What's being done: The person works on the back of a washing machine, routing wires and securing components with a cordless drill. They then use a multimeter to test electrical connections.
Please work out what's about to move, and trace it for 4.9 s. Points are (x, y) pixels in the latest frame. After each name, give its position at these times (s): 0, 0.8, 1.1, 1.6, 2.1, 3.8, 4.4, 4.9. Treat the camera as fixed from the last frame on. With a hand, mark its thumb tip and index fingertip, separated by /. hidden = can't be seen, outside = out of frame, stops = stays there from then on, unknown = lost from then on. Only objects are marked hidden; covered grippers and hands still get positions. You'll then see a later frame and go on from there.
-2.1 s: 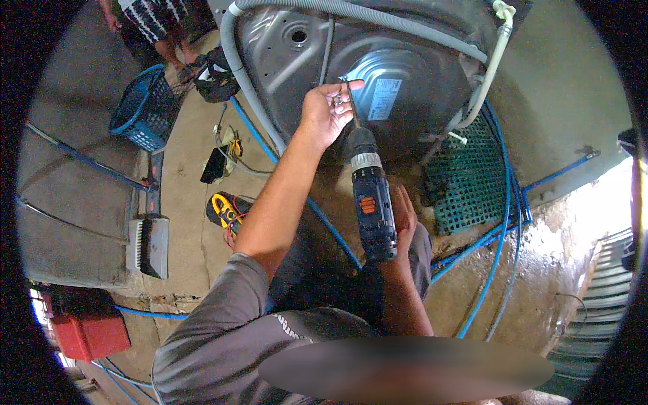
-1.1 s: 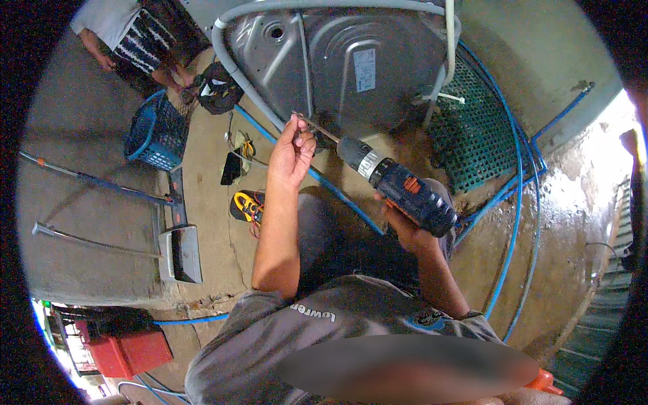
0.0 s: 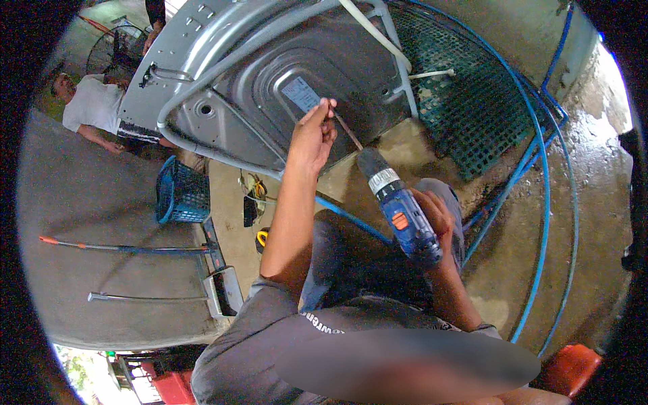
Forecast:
blue and orange cordless drill: (400, 213) (431, 208) (421, 220) (417, 218) (390, 208) (394, 199) (399, 197) (399, 195)
handful of small screws: (326, 119) hidden hidden hidden hidden hidden hidden (315, 211)
left hand: (321, 101)/(333, 104) (308, 174)/(320, 173) (307, 167)/(316, 166) (309, 163)/(316, 163) (317, 166)/(325, 168) (364, 145)/(368, 142) (360, 153)/(365, 152) (316, 203)/(321, 199)
right hand: (405, 214)/(411, 192) (405, 228)/(406, 213) (400, 236)/(400, 226) (401, 230)/(399, 225) (376, 211)/(376, 209) (386, 195)/(384, 194) (387, 196)/(389, 194) (391, 194)/(389, 194)

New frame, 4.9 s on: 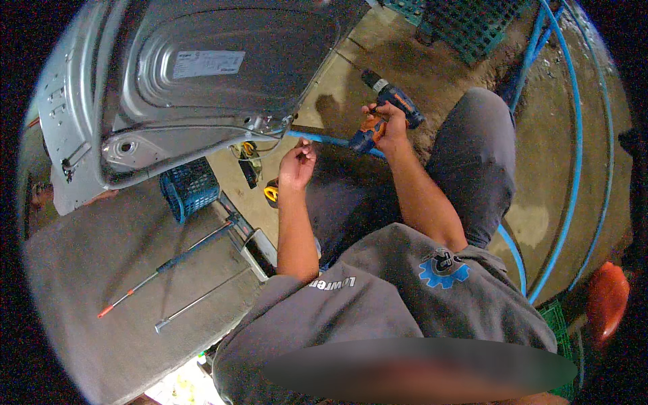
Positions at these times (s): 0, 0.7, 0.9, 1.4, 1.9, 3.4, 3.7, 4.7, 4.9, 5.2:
blue and orange cordless drill: (389, 104) (393, 105) (384, 101) (362, 106) (365, 98) (335, 81) (337, 69) (386, 149) (384, 175) (392, 169)
handful of small screws: (303, 154) (297, 133) (278, 122) (216, 95) (207, 69) (209, 35) (208, 37) (290, 166) (284, 158) (295, 157)
left hand: (300, 145)/(304, 138) (286, 122)/(294, 114) (268, 111)/(276, 100) (195, 88)/(209, 83) (187, 61)/(204, 55) (201, 20)/(209, 7) (202, 23)/(210, 10) (275, 158)/(283, 152) (266, 149)/(272, 143) (274, 147)/(281, 143)
right hand: (379, 107)/(377, 107) (384, 107)/(379, 103) (371, 117)/(361, 109) (349, 145)/(335, 128) (346, 135)/(329, 114) (320, 103)/(311, 90) (314, 100)/(311, 89) (378, 186)/(369, 168) (384, 199)/(380, 184) (391, 194)/(383, 182)

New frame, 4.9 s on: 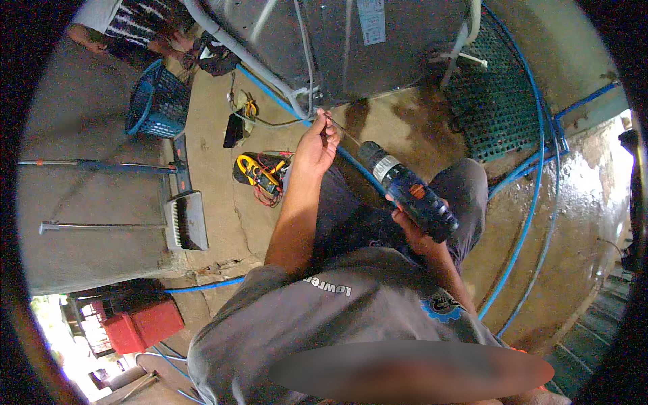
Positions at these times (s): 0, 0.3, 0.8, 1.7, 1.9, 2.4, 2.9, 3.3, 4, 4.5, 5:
blue and orange cordless drill: (411, 192) (408, 193) (409, 192) (371, 165) (368, 165) (372, 164) (376, 159) (383, 177) (382, 151) (389, 172) (389, 172)
yellow clamp multimeter: (259, 175) (259, 175) (259, 175) (259, 175) (259, 175) (259, 175) (259, 175) (259, 173) (232, 177) (282, 152) (308, 150)
red and black test leads: (271, 187) (271, 187) (271, 187) (271, 187) (271, 187) (271, 187) (271, 187) (271, 187) (271, 190) (324, 215) (330, 219)
handful of small screws: (325, 132) (330, 139) (333, 141) (336, 88) (334, 89) (335, 89) hidden hidden hidden hidden hidden
left hand: (317, 114)/(326, 113) (318, 118)/(328, 119) (333, 121)/(339, 123) (334, 77)/(341, 73) (332, 77)/(340, 75) (330, 75)/(338, 74) (262, 191)/(273, 189) (260, 179)/(259, 191) (260, 194)/(244, 200) (309, 189)/(280, 181) (309, 181)/(296, 180)
right hand: (399, 211)/(404, 197) (396, 212)/(396, 200) (399, 206)/(400, 188) (386, 160)/(388, 149) (388, 158)/(385, 147) (386, 159)/(388, 148) (395, 149)/(392, 136) (401, 174)/(399, 154) (365, 164)/(368, 148) (299, 151)/(281, 155) (329, 134)/(289, 141)

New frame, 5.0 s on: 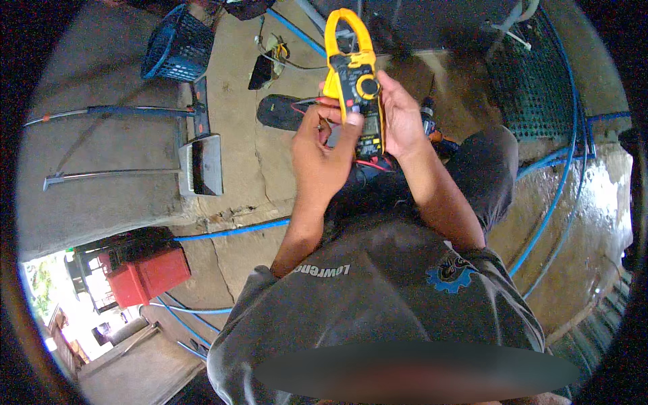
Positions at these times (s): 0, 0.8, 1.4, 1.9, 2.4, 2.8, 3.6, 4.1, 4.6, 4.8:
yellow clamp multimeter: (354, 86) (381, 89) (373, 101) (327, 84) (159, 65) (106, 41) (115, 70) (140, 41) (126, 50) (118, 55)
red and black test leads: (373, 164) (391, 161) (387, 172) (366, 163) (358, 137) (333, 93) (242, 9) outside outside outside
left hand: (356, 118)/(340, 117) (371, 140)/(370, 142) (360, 111)/(361, 132) (306, 79)/(336, 94) (118, 88)/(156, 47) unknown
right hand: (381, 72)/(335, 74) (407, 75)/(365, 71) (394, 81)/(365, 81) (360, 157)/(342, 131) (410, 136)/(402, 111) (424, 115)/(369, 100) outside outside unknown

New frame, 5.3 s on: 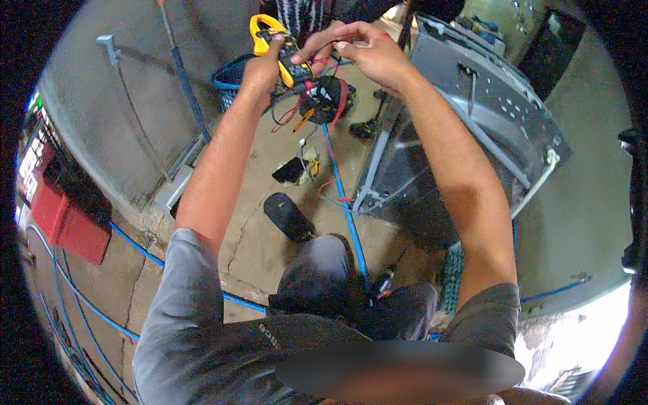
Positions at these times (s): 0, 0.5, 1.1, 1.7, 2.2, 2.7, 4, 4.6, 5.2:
blue and orange cordless drill: (382, 287) (382, 287) (382, 287) (379, 277) (376, 274) (399, 295) (384, 309) (394, 309) (429, 274)
red and black test leads: (329, 91) (315, 103) hidden hidden hidden hidden hidden hidden hidden
handful of small screws: hidden hidden hidden (350, 260) (339, 264) (337, 242) (336, 243) (343, 242) (377, 202)
left hand: (280, 36)/(284, 57) (276, 64)/(291, 65) (322, 216)/(328, 209) (352, 247)/(361, 252) (342, 251)/(346, 254) (340, 229)/(344, 233) (338, 225)/(342, 234) (342, 224)/(347, 232) (378, 191)/(381, 199)
right hand: (338, 48)/(339, 36) (366, 183)/(364, 174) (375, 271)/(375, 269) (371, 286)/(378, 284) (370, 283)/(375, 284) (377, 304)/(385, 294) (395, 311)/(372, 301) (373, 315)/(377, 308) (409, 279)/(412, 268)

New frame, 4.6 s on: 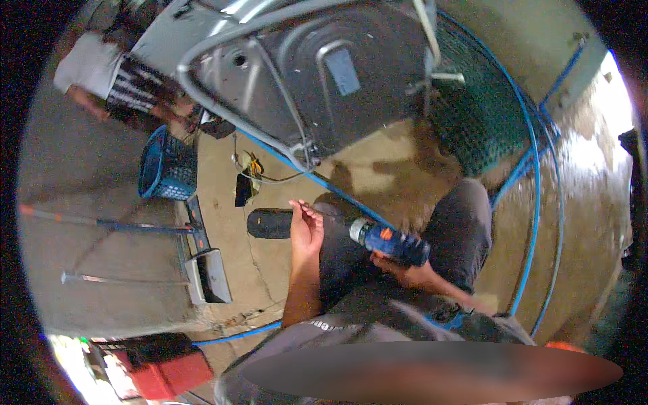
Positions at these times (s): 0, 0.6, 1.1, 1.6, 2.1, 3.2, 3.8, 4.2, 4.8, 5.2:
blue and orange cordless drill: (390, 243) (399, 176) (440, 168) (437, 161) (436, 157) (454, 167) (422, 197) (419, 194) (418, 203) (394, 232)
handful of small screws: (306, 215) (299, 157) hidden hidden hidden hidden hidden hidden hidden hidden
left hand: (291, 202)/(301, 204) (290, 148)/(299, 150) (386, 94)/(394, 95) (385, 89)/(392, 89) (383, 95)/(389, 97) (347, 193)/(351, 197) (335, 190)/(344, 196) (331, 188)/(343, 193) stops
right hand: (375, 263)/(377, 251) (386, 197)/(382, 183) (426, 166)/(421, 163) (425, 158)/(419, 157) (423, 156)/(417, 155) (440, 173)/(433, 171) (418, 222)/(416, 223) (410, 224)/(410, 224) (412, 228)/(412, 222) (397, 241)/(399, 230)

